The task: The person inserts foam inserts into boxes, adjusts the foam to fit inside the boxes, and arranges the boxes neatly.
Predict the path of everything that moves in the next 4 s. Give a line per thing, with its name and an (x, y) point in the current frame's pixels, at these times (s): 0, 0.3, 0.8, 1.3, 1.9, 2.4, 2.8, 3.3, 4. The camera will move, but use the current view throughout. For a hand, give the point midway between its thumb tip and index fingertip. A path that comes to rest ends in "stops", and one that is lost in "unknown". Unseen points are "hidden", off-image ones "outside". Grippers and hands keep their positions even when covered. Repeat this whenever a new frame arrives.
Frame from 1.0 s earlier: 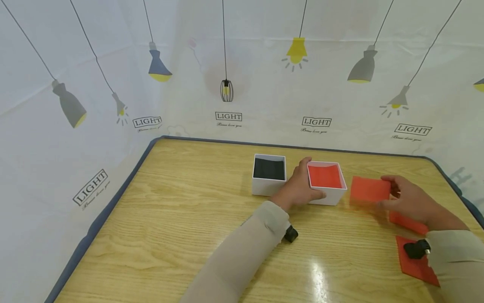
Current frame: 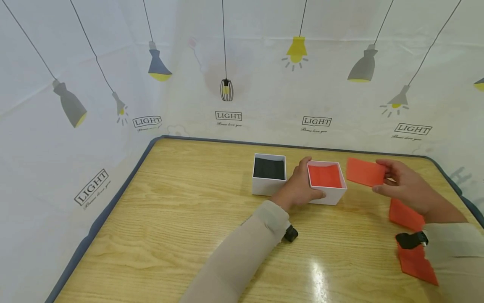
red foam square: (366, 173) (353, 173) (335, 173) (329, 174) (326, 172) (326, 173) (324, 173) stops
right hand: (368, 172) (356, 171) (338, 169) (332, 169) (329, 166) (331, 166) (326, 182) (322, 189) (325, 187)

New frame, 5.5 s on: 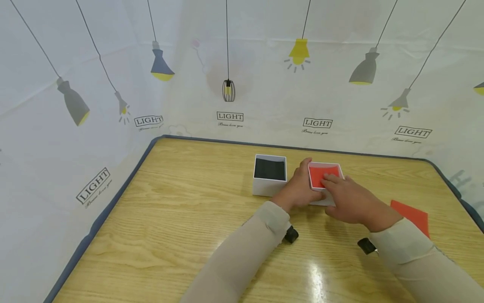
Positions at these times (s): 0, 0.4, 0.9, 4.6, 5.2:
red foam square: hidden hidden hidden (421, 251) (418, 242)
right hand: (321, 193) (320, 192) (325, 184) (418, 247) (413, 232)

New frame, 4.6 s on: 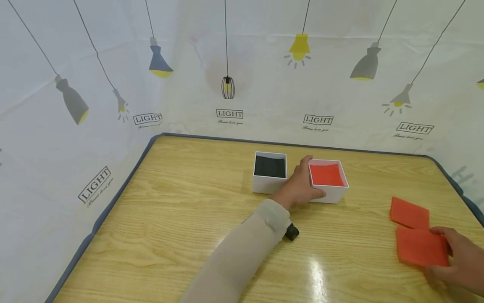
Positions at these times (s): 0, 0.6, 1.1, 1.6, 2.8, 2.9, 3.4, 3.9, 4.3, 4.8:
red foam square: (422, 248) (419, 239) (405, 218) (386, 199) (340, 174) (338, 173) (330, 172) (327, 172) stops
right hand: (419, 244) (414, 229) (400, 209) (382, 192) (342, 169) (340, 167) (332, 166) (327, 166) (328, 172) (325, 189)

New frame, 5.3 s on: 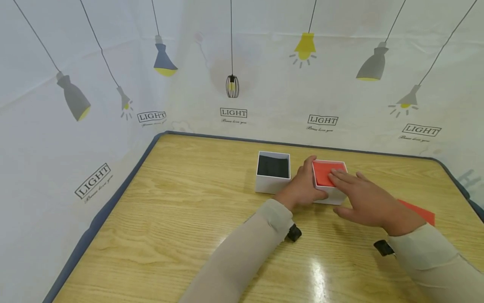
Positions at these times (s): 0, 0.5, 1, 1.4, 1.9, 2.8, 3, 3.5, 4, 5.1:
right hand: (327, 190) (325, 190) (322, 191) (322, 190) (337, 183) (371, 186) (377, 187) (399, 196) (408, 205) (411, 218)

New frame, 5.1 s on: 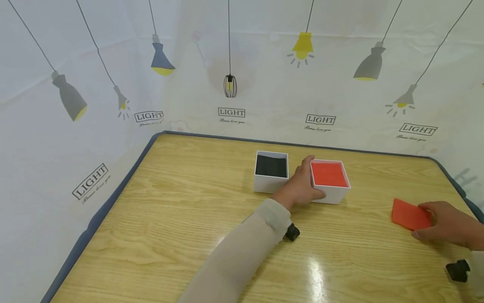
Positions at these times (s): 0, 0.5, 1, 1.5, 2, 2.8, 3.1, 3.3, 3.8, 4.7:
red foam square: (411, 215) (411, 207) (401, 194) (379, 179) (349, 170) (326, 170) (325, 172) (323, 173) (322, 175) hidden
right hand: (407, 216) (407, 207) (396, 192) (374, 181) (349, 172) (328, 171) (327, 170) (327, 171) (332, 183) unknown

